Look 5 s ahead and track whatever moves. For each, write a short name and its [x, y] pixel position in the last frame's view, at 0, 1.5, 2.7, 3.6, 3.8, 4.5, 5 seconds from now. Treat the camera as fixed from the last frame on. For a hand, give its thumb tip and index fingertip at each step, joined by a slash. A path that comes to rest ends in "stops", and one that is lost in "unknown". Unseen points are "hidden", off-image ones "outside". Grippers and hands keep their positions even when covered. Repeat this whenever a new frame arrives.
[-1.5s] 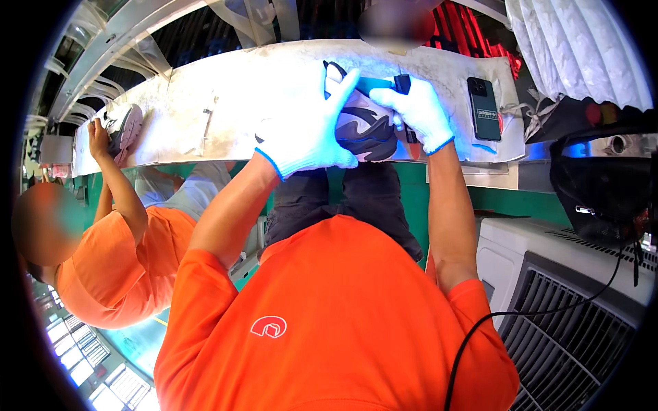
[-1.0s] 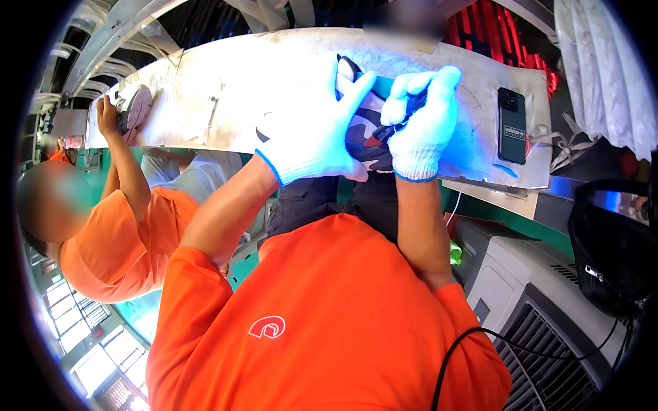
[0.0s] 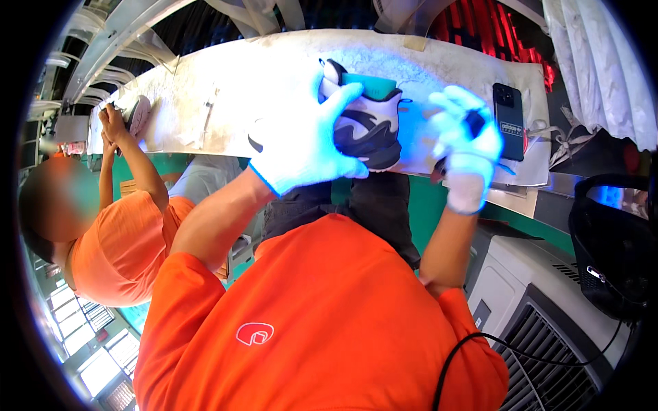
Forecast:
white and black sneaker with sole, on teal last: [344, 121] [345, 130] [340, 145] stops
black-handled knife tool: [461, 139] [433, 160] [405, 181] [394, 168] [394, 167] [402, 178] [404, 184]
left hand: [354, 168]/[357, 87] [348, 171]/[350, 94] [355, 178]/[352, 121] [346, 174]/[351, 114] [346, 174]/[351, 113] [348, 175]/[358, 114] [352, 174]/[364, 112]
right hand: [438, 120]/[452, 94] [441, 114]/[439, 108] [376, 178]/[383, 150] [401, 132]/[392, 130] [399, 128]/[392, 126] [414, 133]/[407, 133] [426, 143]/[422, 140]

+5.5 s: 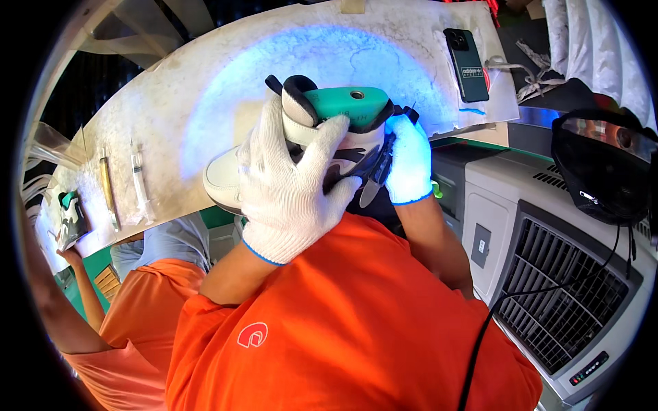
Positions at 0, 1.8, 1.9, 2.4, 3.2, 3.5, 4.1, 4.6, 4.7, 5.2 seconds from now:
white and black sneaker with sole, on teal last: [308, 152] [311, 149] [309, 140] [292, 138] [307, 139] [312, 146] [304, 159] [308, 198] [307, 199] [312, 206]
black-handled knife tool: [385, 159] [375, 157] [400, 135] hidden hidden hidden [407, 131] [381, 144] [378, 149] [367, 146]
left hand: [340, 184]/[344, 122] [334, 168]/[321, 121] [322, 149]/[314, 102] [189, 183]/[160, 152] [329, 174]/[272, 112] [330, 179]/[253, 108] [335, 186]/[259, 135] [329, 206]/[312, 174] [337, 208]/[322, 178] [342, 212]/[328, 178]
right hand: [385, 115]/[382, 111] [388, 97]/[375, 114] [419, 78]/[399, 93] [343, 116]/[345, 71] [338, 130]/[342, 82] [338, 144]/[343, 87] [399, 83]/[382, 100] [361, 117]/[349, 135] [353, 124]/[337, 134] [330, 132]/[328, 139]

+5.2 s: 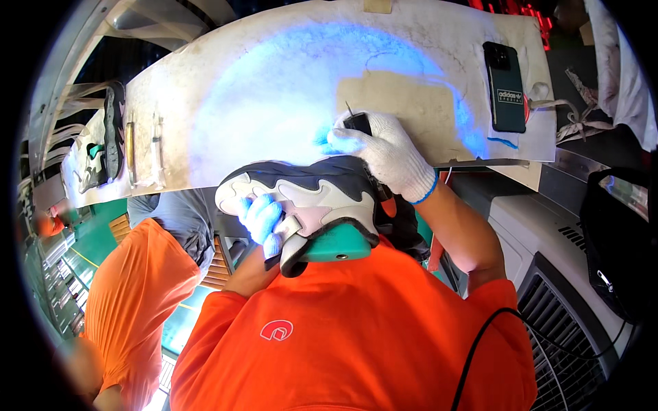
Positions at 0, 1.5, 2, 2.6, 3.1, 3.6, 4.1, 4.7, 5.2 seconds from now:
white and black sneaker with sole, on teal last: [305, 209] [312, 89] [321, 95] hidden hidden hidden hidden hidden hidden
black-handled knife tool: [370, 159] [386, 136] [409, 132] [436, 128] stops
white sneaker upper on teal last: hidden outside outside outside outside outside outside [284, 153] [281, 161]
black sole with pink tread: hidden hidden hidden hidden hidden hidden hidden [336, 50] [355, 111]
left hand: [340, 220]/[335, 182] [301, 139]/[278, 57] [307, 140]/[291, 82] [275, 170]/[217, 145] [284, 140]/[266, 125] outside [194, 8]/outside [300, 216]/[318, 181] [289, 243]/[275, 217]
right hand: [331, 138]/[330, 144] [358, 128]/[377, 119] [409, 80]/[434, 56] unknown

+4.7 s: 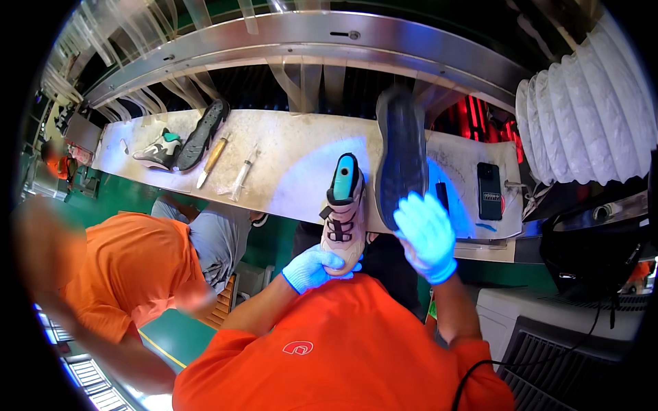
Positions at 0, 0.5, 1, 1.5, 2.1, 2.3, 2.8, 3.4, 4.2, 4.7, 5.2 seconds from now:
white sneaker upper on teal last: [343, 214] [338, 219] [377, 188] [385, 215] [372, 230] [371, 229] [369, 225] [370, 226] [381, 214] [367, 215] [368, 215]
black sole with pink tread: [401, 156] [393, 202] [416, 232] [397, 249] [379, 269] [380, 269] [382, 270] [370, 284] [349, 257] [345, 256] [340, 253]
left hand: [340, 261]/[355, 245] [320, 285]/[323, 255] [367, 221]/[371, 178] [373, 249]/[382, 247] [373, 287]/[354, 273] [375, 283]/[354, 274] [376, 280]/[355, 276] [360, 276]/[367, 248] [347, 274]/[351, 232] [342, 257]/[338, 225] [339, 258]/[341, 222]
right hand: [396, 231]/[396, 214] [389, 252]/[404, 231] [408, 257]/[417, 246] [411, 256]/[418, 239] [374, 279]/[388, 267] [375, 278]/[389, 267] [382, 276]/[393, 270] [345, 282]/[380, 250] [342, 263]/[374, 223] [319, 260]/[351, 226] [315, 252]/[352, 221]

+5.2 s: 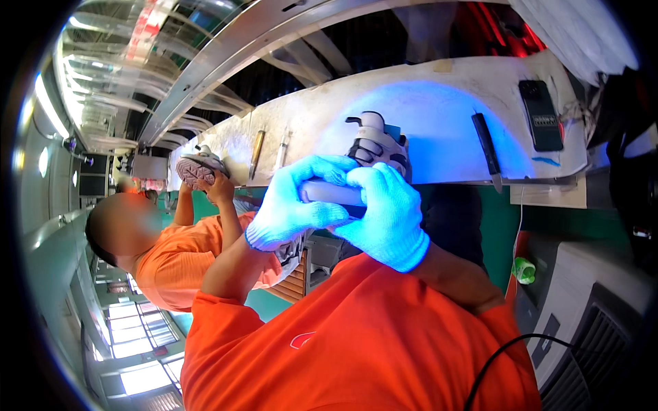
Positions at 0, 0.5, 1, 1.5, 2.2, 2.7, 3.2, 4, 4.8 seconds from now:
white sneaker upper on teal last: [362, 166] [368, 168] [364, 156] [360, 147] [355, 145] [356, 144] [363, 142] [354, 142] [366, 154]
black sole with pink tread: [353, 212] [364, 216] [358, 200] [351, 185] [347, 181] [345, 172] [354, 174] [349, 172] [356, 192]
left hand: [339, 216]/[344, 180] [338, 218]/[338, 180] [326, 202]/[331, 170] [337, 188]/[332, 151] [324, 188]/[325, 153] [346, 185]/[331, 140] [349, 182]/[340, 143] [334, 176]/[331, 128] [342, 172]/[363, 135]
right hand: [327, 214]/[349, 176] [355, 228]/[375, 194] [350, 213]/[368, 180] [339, 197]/[362, 160] [350, 197]/[376, 164] [351, 189]/[374, 152] [359, 191]/[387, 152] [354, 187]/[377, 148] [375, 206]/[398, 162]

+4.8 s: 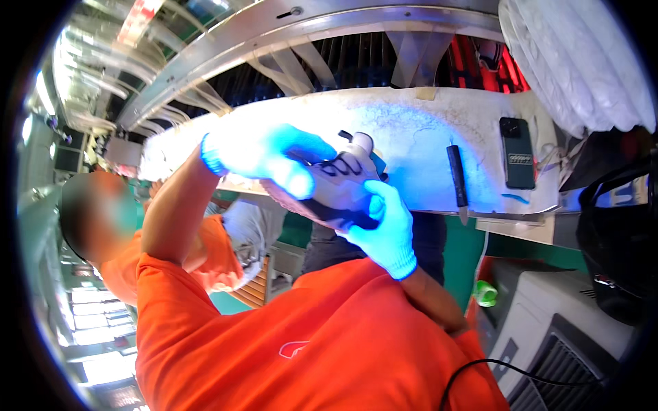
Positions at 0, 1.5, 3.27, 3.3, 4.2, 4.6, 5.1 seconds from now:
white sneaker upper on teal last: [337, 177] [304, 213] [340, 214] [339, 211] [365, 169] [362, 175] [363, 174]
black sole with pink tread: [324, 213] [288, 241] [324, 260] [325, 259] [387, 213] [360, 210] [371, 210]
left hand: [311, 199]/[337, 157] [294, 290]/[286, 273] [335, 271]/[325, 253] [332, 270]/[324, 254] [390, 220]/[397, 193] [341, 231]/[337, 198] [362, 219]/[357, 199]
right hand: [341, 227]/[369, 186] [268, 264]/[295, 225] [320, 280]/[327, 239] [321, 280]/[326, 239] [389, 229]/[402, 187] [388, 227]/[402, 185] [386, 225]/[397, 184]

